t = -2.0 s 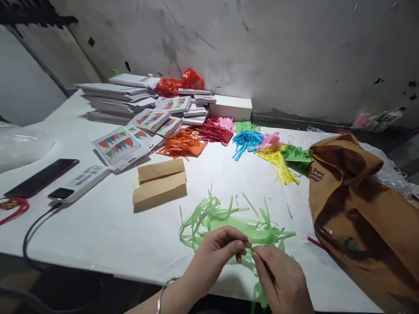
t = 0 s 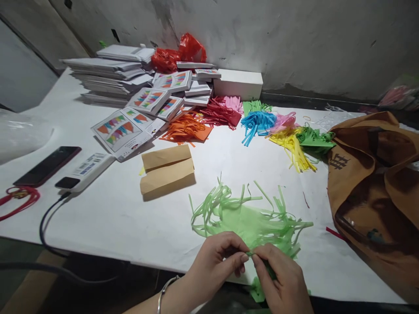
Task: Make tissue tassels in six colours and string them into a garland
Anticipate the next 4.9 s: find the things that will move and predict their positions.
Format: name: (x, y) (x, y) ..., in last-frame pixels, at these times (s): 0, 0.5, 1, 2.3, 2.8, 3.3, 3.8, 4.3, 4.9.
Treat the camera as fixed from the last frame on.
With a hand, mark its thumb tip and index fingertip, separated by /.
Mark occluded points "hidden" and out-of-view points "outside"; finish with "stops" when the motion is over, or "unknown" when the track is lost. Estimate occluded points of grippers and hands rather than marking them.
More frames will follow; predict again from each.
light green tissue tassel: (259, 281) (258, 282) (253, 277) (199, 191) stops
light green tissue tassel: (245, 222) (245, 222) (245, 222) (247, 230) (244, 225) (243, 223) (243, 233) (240, 233) (238, 231)
left hand: (250, 255)/(247, 260) (244, 250)/(247, 260) (225, 253)/(232, 256) (232, 246)/(240, 247) (229, 216)/(226, 223) (230, 219)/(237, 216) (230, 235)/(237, 238) (224, 230)/(226, 236) (228, 227)/(229, 228)
right hand: (257, 260)/(251, 266) (252, 262)/(248, 256) (245, 259)/(240, 264) (259, 254)/(251, 251) (258, 215)/(257, 211) (253, 236)/(245, 229) (257, 238)/(249, 239) (257, 226)/(257, 235) (249, 234)/(242, 236)

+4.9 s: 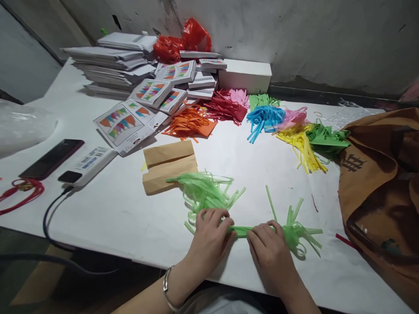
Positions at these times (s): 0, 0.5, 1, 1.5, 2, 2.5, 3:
light green tissue tassel: (242, 232) (248, 242) (248, 239) (243, 241) (250, 242) (249, 240) (270, 305)
left hand: (232, 229)/(233, 230) (235, 239)/(233, 244) (233, 231)/(235, 236) (238, 237)/(240, 244) (237, 233)/(238, 241) (242, 237)/(242, 244) (288, 281)/(278, 283)
right hand: (253, 238)/(246, 239) (263, 247)/(256, 247) (261, 240)/(258, 240) (251, 244)/(247, 248) (265, 239)/(263, 246) (256, 243)/(250, 242) (300, 282)/(288, 278)

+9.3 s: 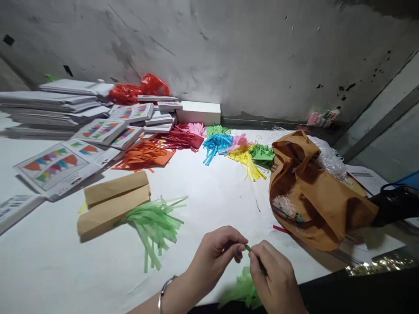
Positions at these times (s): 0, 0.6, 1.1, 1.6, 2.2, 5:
light green tissue tassel: (247, 283) (247, 288) (245, 266) (204, 233) (213, 233) (213, 233)
brown tote bag: (313, 192) (313, 192) (313, 192) (313, 192) (330, 172) (301, 189)
left hand: (245, 244)/(246, 248) (238, 254)/(239, 256) (230, 246)/(224, 260) (192, 191)/(192, 194) (304, 142)/(299, 143) (250, 205)/(254, 200)
right hand: (255, 254)/(250, 265) (240, 260)/(236, 260) (230, 257)/(228, 263) (286, 235)/(285, 218) (358, 208)/(347, 207) unknown

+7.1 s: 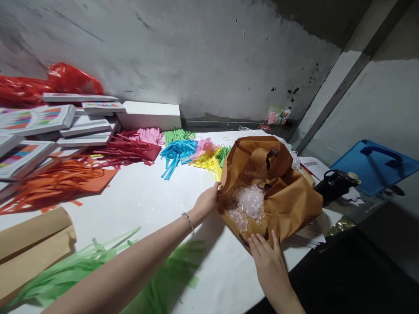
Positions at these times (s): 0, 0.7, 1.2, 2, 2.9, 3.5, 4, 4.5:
light green tissue tassel: (72, 269) (72, 269) (72, 269) (87, 290) outside outside outside outside
light green tissue tassel: (172, 277) (172, 277) (172, 277) (145, 305) outside outside outside outside
brown tote bag: (268, 192) (269, 186) (267, 192) (253, 192) stops
folded brown kraft paper: (34, 249) (34, 249) (34, 249) (34, 249) (34, 249) outside outside outside
left hand: (217, 200)/(222, 187) (232, 203)/(230, 198) (222, 202)/(216, 198) outside/(60, 313) outside outside unknown
right hand: (255, 250)/(246, 240) (279, 232)/(264, 224) (263, 251)/(257, 238) (140, 249)/(142, 253) outside outside/(14, 260) (164, 169)/(169, 164) (185, 168)/(190, 163)

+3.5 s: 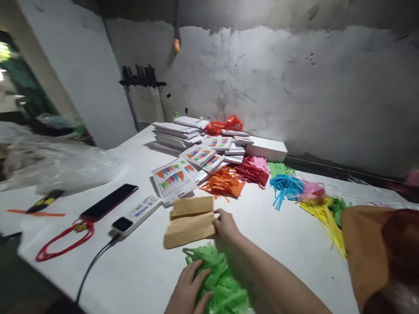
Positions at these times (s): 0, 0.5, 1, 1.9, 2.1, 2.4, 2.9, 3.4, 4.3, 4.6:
light green tissue tassel: (213, 270) (223, 254) stops
light green tissue tassel: (224, 283) (234, 261) stops
folded brown kraft paper: (191, 221) (175, 216) stops
yellow fringed tissue stack: (324, 215) (324, 215) (330, 215) (311, 245) (310, 247) (309, 246) (308, 245) (309, 251) (308, 248) (310, 252)
right hand: (208, 218)/(212, 216) (285, 196)/(288, 193) (299, 202)/(303, 199) (319, 276)/(324, 279) (328, 278)/(324, 269) (318, 277)/(319, 264) (322, 285)/(316, 269) (354, 286)/(370, 277) (324, 283)/(322, 275) (350, 287)/(355, 279)

